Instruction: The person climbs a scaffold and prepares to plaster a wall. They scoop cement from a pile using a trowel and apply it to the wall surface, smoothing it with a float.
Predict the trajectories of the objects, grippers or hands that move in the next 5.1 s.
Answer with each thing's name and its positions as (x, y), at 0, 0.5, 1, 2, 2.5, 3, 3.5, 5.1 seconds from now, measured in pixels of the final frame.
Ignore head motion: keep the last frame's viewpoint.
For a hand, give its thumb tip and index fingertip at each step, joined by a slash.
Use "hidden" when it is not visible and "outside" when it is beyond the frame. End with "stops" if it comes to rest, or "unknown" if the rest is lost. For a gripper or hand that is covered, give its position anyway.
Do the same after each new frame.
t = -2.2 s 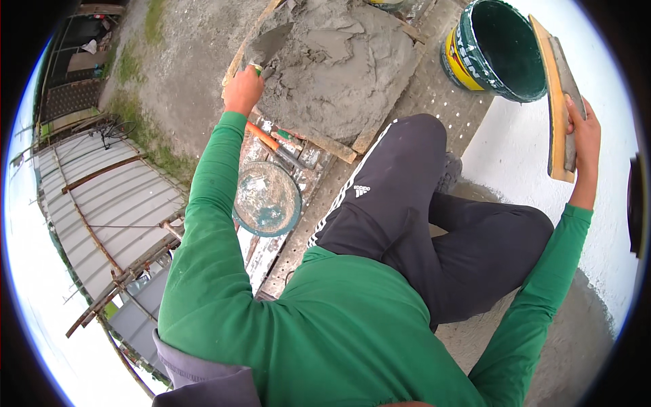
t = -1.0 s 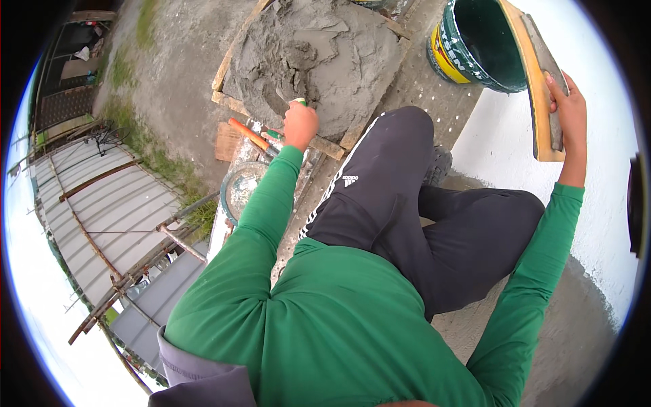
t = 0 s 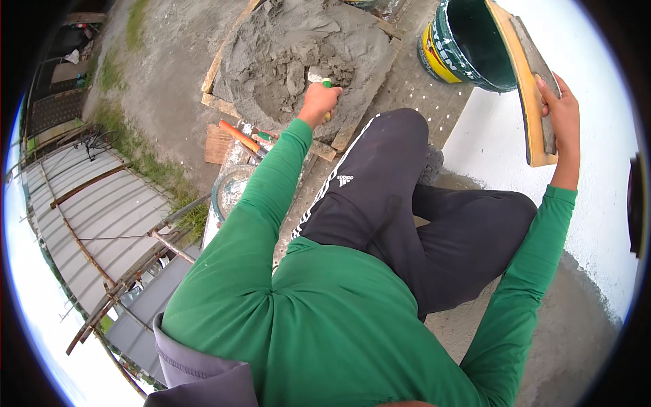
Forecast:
green-handled steel trowel: (316, 75) (275, 80) (253, 58) (272, 78) (263, 47) (275, 83) (271, 81) (298, 84)
left hand: (338, 90)/(332, 101) (263, 102)/(254, 96) (235, 78)/(228, 73) (273, 98)/(265, 98) (254, 68)/(246, 67) (267, 102)/(259, 99) (291, 94)/(289, 101) (306, 103)/(292, 108)

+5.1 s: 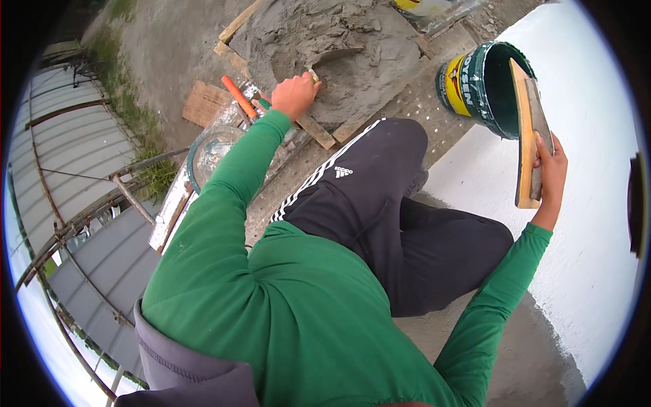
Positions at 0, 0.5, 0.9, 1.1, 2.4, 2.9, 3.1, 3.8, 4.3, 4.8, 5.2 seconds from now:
green-handled steel trowel: (320, 64) (292, 28) (303, 55) (267, 18) (331, 41) (286, 30) (284, 55) (330, 60) (322, 47) (324, 54) (314, 10)
left hand: (321, 85)/(304, 85) (300, 40)/(285, 52) (299, 72)/(282, 72) (267, 42)/(252, 44) (340, 55)/(329, 74) (292, 52)/(275, 57) (299, 70)/(285, 78) (330, 84)/(311, 91) (319, 66)/(301, 70) (326, 76)/(307, 79) (312, 32)/(291, 34)

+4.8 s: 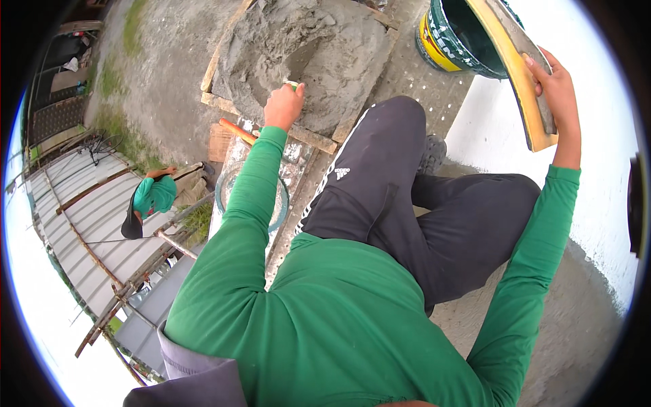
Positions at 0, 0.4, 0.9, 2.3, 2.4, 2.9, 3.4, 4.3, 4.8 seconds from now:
green-handled steel trowel: (296, 67) (268, 33) (269, 67) (328, 70) (308, 70) (256, 82) (282, 83) (285, 56) (293, 74)
left hand: (305, 87)/(292, 96) (275, 54)/(259, 62) (261, 84)/(246, 85) (325, 82)/(311, 96) (311, 82)/(298, 96) (277, 91)/(272, 104) (289, 106)/(276, 114) (283, 70)/(271, 85) (310, 89)/(299, 97)

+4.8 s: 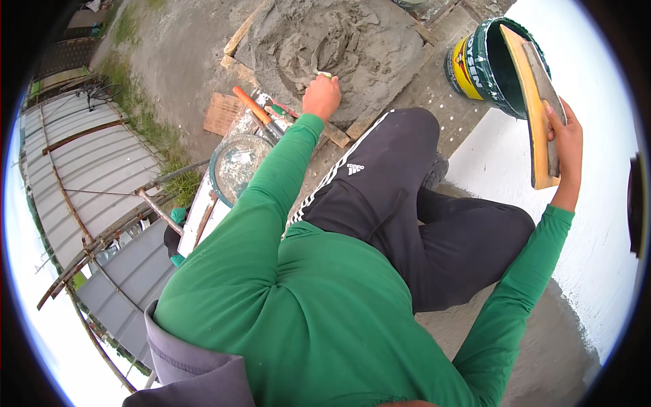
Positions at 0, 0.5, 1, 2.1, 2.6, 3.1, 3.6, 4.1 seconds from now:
green-handled steel trowel: (321, 60) (282, 56) (328, 77) (317, 47) (318, 54) (333, 10) (323, 39) (305, 47)
wooden plastering float with dark face: (537, 106) (537, 106) (538, 109) (539, 116) (540, 117) (539, 120) (540, 119) (538, 113)
left hand: (334, 78)/(321, 84) (299, 73)/(289, 80) (349, 86)/(340, 101) (312, 63)/(294, 70) (314, 72)/(298, 73) (326, 29)/(308, 30) (323, 59)/(308, 68) (317, 62)/(307, 76)

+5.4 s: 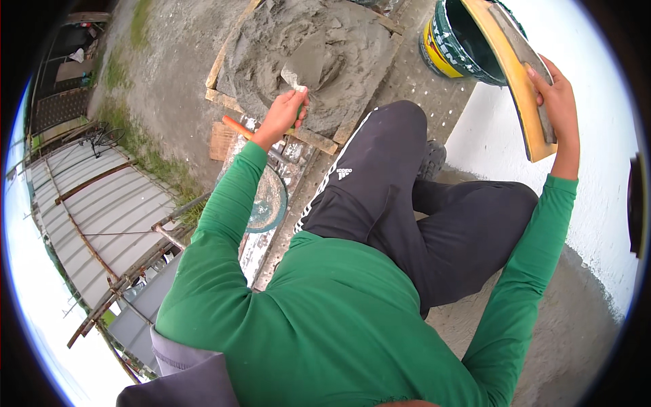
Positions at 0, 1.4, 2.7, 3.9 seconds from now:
left hand: (308, 92)/(303, 106) (310, 97)/(298, 104) (294, 91)/(279, 99) (291, 85)/(278, 88)

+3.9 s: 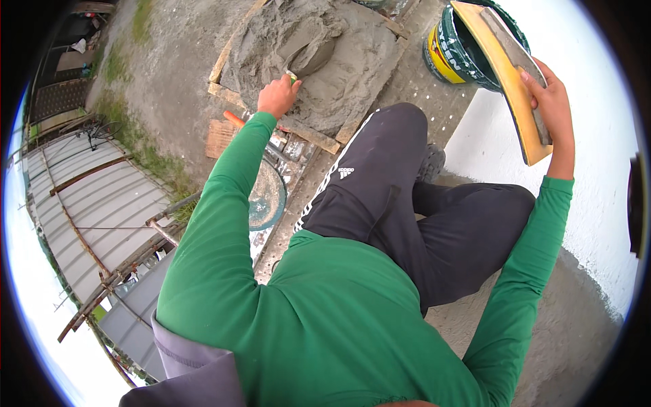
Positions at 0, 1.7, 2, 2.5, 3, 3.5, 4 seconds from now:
green-handled steel trowel: (300, 63) (283, 64) (291, 61) (295, 87) (326, 84) (341, 48) (291, 3)
wooden plastering float with dark face: (512, 80) (513, 81) (520, 73) (551, 80) (553, 86) (448, 71) (395, 70)
left hand: (298, 82)/(284, 85) (291, 80)/(278, 87) (297, 79)/(285, 85) (313, 95)/(316, 108) (336, 94)/(337, 107) (336, 77)/(343, 85) (337, 85)/(323, 63)
right hand: (522, 74)/(528, 61) (524, 76)/(529, 63) (524, 67)/(536, 58) (577, 87)/(564, 73) (577, 99)/(564, 83) (461, 46)/(444, 39) (394, 57)/(381, 53)

